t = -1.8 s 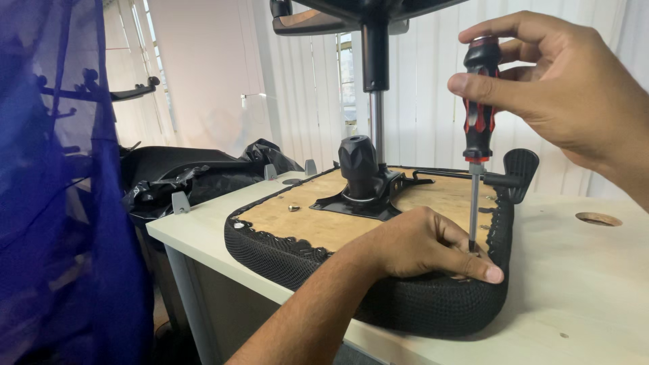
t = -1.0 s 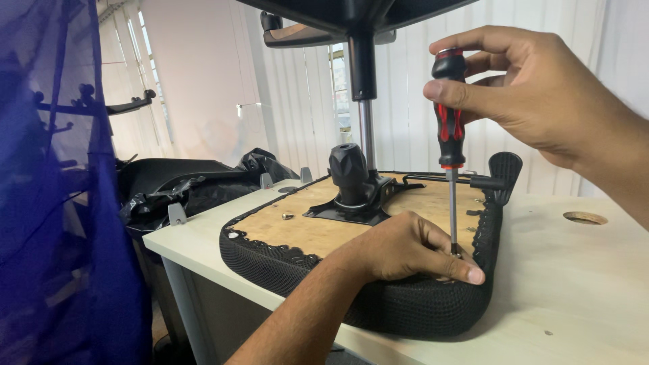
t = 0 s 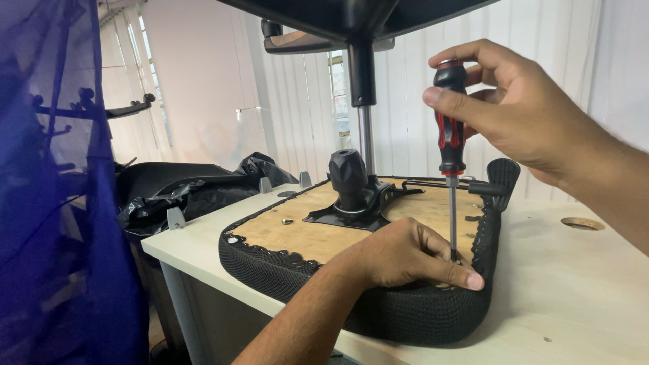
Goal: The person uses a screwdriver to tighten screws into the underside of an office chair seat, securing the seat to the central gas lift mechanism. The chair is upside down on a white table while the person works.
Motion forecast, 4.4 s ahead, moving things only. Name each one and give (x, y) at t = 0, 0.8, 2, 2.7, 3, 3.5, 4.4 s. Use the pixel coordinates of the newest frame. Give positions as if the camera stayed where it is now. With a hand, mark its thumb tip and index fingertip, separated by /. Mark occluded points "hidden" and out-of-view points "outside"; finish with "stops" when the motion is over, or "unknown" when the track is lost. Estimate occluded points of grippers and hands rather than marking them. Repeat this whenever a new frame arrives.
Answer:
left hand: (474, 285)/(441, 287) (476, 287)/(445, 288) (476, 288)/(444, 289) (480, 291)/(442, 287) (474, 288)/(439, 287) (477, 287)/(444, 286) (473, 283)/(455, 280)
right hand: (434, 100)/(434, 67) (441, 99)/(434, 71) (453, 87)/(434, 67) (447, 94)/(435, 62) (442, 99)/(437, 62) (465, 86)/(442, 63) (430, 102)/(427, 59)

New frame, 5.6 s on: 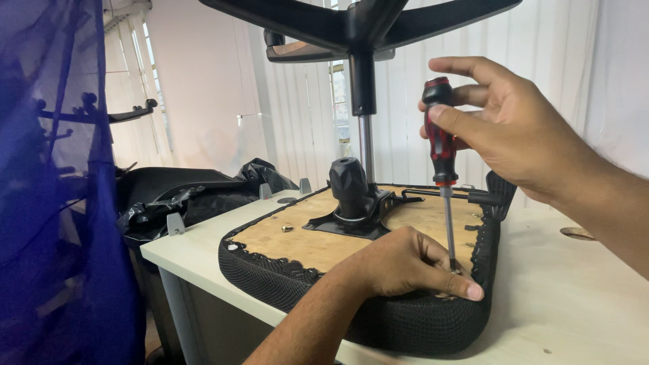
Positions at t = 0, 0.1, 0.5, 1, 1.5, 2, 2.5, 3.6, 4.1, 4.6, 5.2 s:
red and black screwdriver: (444, 170) (452, 168) (451, 169) (452, 168) (449, 169) (452, 166) (453, 166) (463, 169) (464, 167) (464, 168) (460, 170)
left hand: (475, 297)/(441, 296) (476, 296)/(440, 295) (476, 296)/(440, 294) (474, 296)/(440, 295) (474, 296)/(439, 297) (476, 294)/(451, 293) (474, 293)/(448, 292) (474, 295)/(455, 289) (476, 294)/(434, 291) (472, 294)/(438, 291) (474, 295)/(441, 291)
right hand: (439, 113)/(432, 74) (449, 98)/(434, 75) (452, 99)/(435, 78) (439, 113)/(439, 76) (439, 108)/(440, 56) (456, 102)/(440, 76) (437, 118)/(441, 75) (459, 96)/(439, 80) (445, 116)/(445, 90) (452, 117)/(449, 83) (453, 102)/(440, 80)

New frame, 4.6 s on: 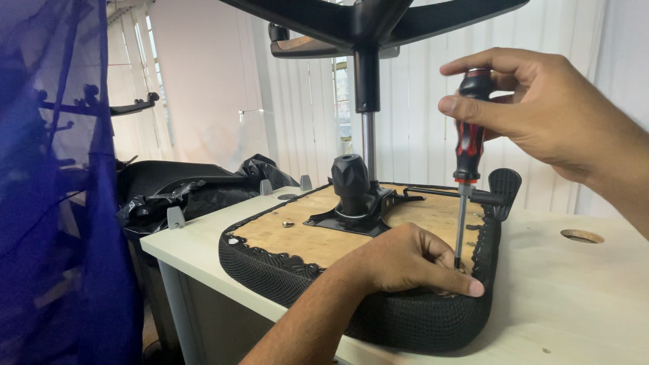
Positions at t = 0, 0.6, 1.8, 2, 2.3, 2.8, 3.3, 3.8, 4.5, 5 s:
red and black screwdriver: (467, 166) (463, 168) (459, 167) (461, 166) (460, 167) (460, 165) (459, 165) (451, 165) (457, 162) (458, 162)
right hand: (457, 115)/(455, 81) (459, 99)/(445, 77) (460, 98)/(442, 73) (456, 109)/(453, 87) (451, 106)/(448, 82) (450, 107)/(444, 73) (457, 95)/(450, 56) (441, 111)/(439, 77) (453, 95)/(442, 74) (447, 106)/(442, 69)

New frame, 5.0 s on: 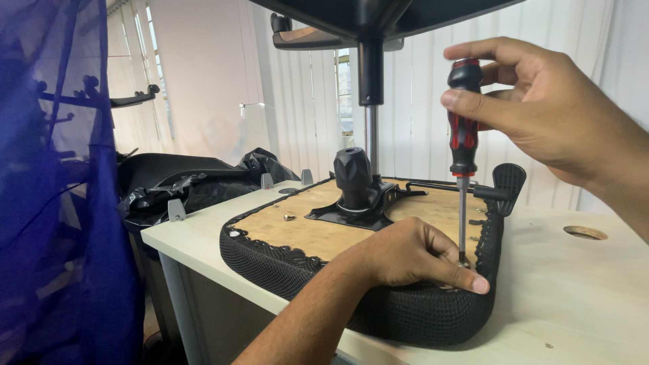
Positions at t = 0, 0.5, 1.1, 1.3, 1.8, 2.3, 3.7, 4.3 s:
left hand: (480, 289)/(442, 286) (478, 287)/(443, 286) (475, 284)/(447, 281) (477, 285)/(446, 282) (481, 288)/(453, 280) (479, 287)/(441, 284) stops
right hand: (453, 101)/(449, 63) (468, 88)/(456, 65) (453, 96)/(447, 62) (458, 97)/(455, 69) (456, 103)/(456, 62) (468, 89)/(452, 64) (472, 88)/(457, 60) (452, 111)/(453, 71)

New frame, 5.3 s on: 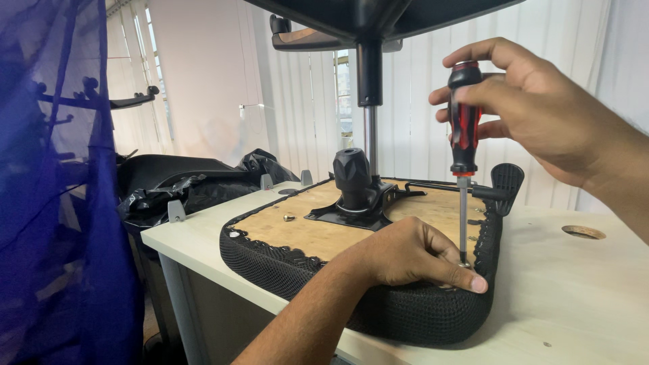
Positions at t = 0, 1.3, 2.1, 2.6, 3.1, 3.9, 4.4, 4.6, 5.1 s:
red and black screwdriver: (463, 159) (501, 102) (546, 106) (502, 150) (487, 182) (460, 190) (447, 198) (451, 199) (467, 203)
silver screw: (464, 266) hidden (288, 204) stops
left hand: (478, 288)/(439, 286) (300, 217)/(297, 207) (394, 242)/(383, 236) (506, 324)/(450, 260) (492, 323)/(446, 274) (361, 315)/(375, 249) (337, 313)/(352, 257) (334, 313)/(351, 257) (337, 320)/(354, 261)
right hand: (462, 93)/(446, 66) (515, 38)/(514, 39) (543, 29)/(549, 23) (484, 172)/(490, 163) (479, 202)/(484, 201) (463, 213)/(471, 201) (453, 217)/(460, 211) (458, 219)/(471, 217) (472, 223)/(485, 221)

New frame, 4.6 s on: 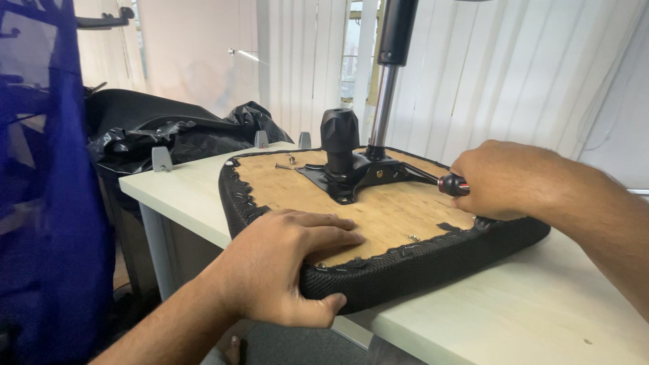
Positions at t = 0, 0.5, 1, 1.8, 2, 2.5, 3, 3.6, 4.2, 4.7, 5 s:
red and black screwdriver: (455, 186) (473, 191) (469, 201) (431, 203) (405, 201) (551, 140) (483, 215) (425, 195) (467, 211) (521, 219) (478, 180)
black office chair with plywood seat underside: (363, 201) (372, 203) (380, 207) (394, 196) (390, 197) (395, 199) (395, 199) (344, 180) (373, 193) (403, 196) (400, 196)
left hand: (329, 304)/(346, 239) (335, 314)/(352, 245) (335, 316)/(336, 244) (289, 248)/(300, 197) (276, 238)/(288, 191) (274, 147)/(278, 162) (299, 150)/(297, 149) (321, 167)/(315, 174) (353, 191)/(349, 193) (371, 206)/(377, 181) (360, 198)/(374, 181)
right hand: (460, 207)/(473, 207) (476, 213)/(489, 213) (479, 220)/(497, 222) (441, 216)/(475, 222) (412, 217)/(447, 222) (498, 155)/(532, 174) (443, 208)/(470, 232) (393, 183)/(394, 187) (416, 196)/(420, 202) (443, 188)/(469, 208) (440, 188)/(471, 200)

